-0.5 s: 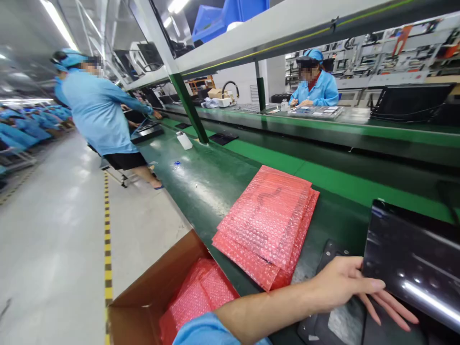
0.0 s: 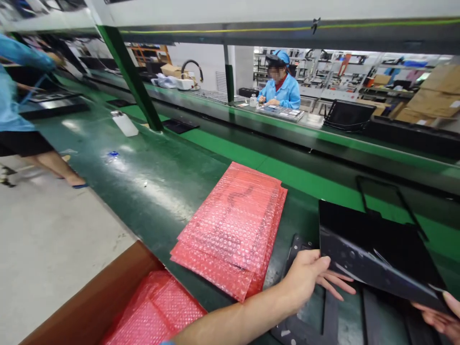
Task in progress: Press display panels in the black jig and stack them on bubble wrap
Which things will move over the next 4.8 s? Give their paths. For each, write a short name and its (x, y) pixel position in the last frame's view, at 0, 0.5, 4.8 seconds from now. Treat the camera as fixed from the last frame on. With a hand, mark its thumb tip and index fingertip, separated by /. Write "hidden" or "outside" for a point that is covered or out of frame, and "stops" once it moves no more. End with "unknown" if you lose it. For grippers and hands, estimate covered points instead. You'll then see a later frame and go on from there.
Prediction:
display panel with glossy black front: (377, 251) (303, 146) (255, 152)
left hand: (336, 257)/(340, 273) (310, 231)/(328, 243) (206, 222)/(204, 208)

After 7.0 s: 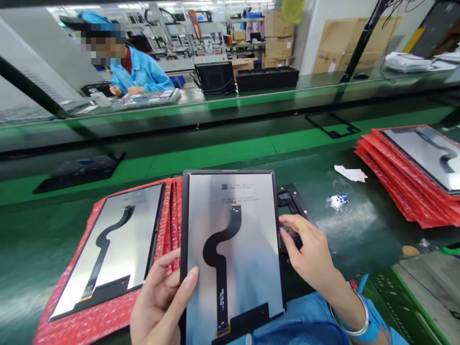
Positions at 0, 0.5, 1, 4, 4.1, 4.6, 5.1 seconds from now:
display panel with glossy black front: (231, 254) (233, 252) hidden (269, 236) (263, 234) (262, 233) (262, 229)
right hand: (287, 229)/(278, 223) (283, 227)/(280, 233) (348, 197)/(348, 202) (286, 205)/(314, 214) (280, 205)/(311, 216) (283, 194)/(303, 192) (286, 190)/(303, 194)

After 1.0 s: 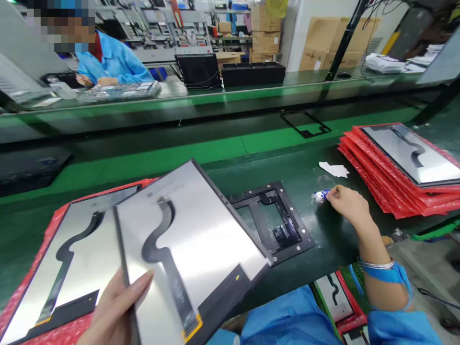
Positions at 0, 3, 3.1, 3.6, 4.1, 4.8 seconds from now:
display panel with glossy black front: hidden (255, 237) (248, 235) (248, 233) (248, 230) (244, 228)
right hand: (330, 193)/(330, 198) (271, 205)/(299, 211) (265, 205)/(296, 214) (269, 193)/(289, 190) (272, 189)/(289, 192) (271, 182)/(279, 198)

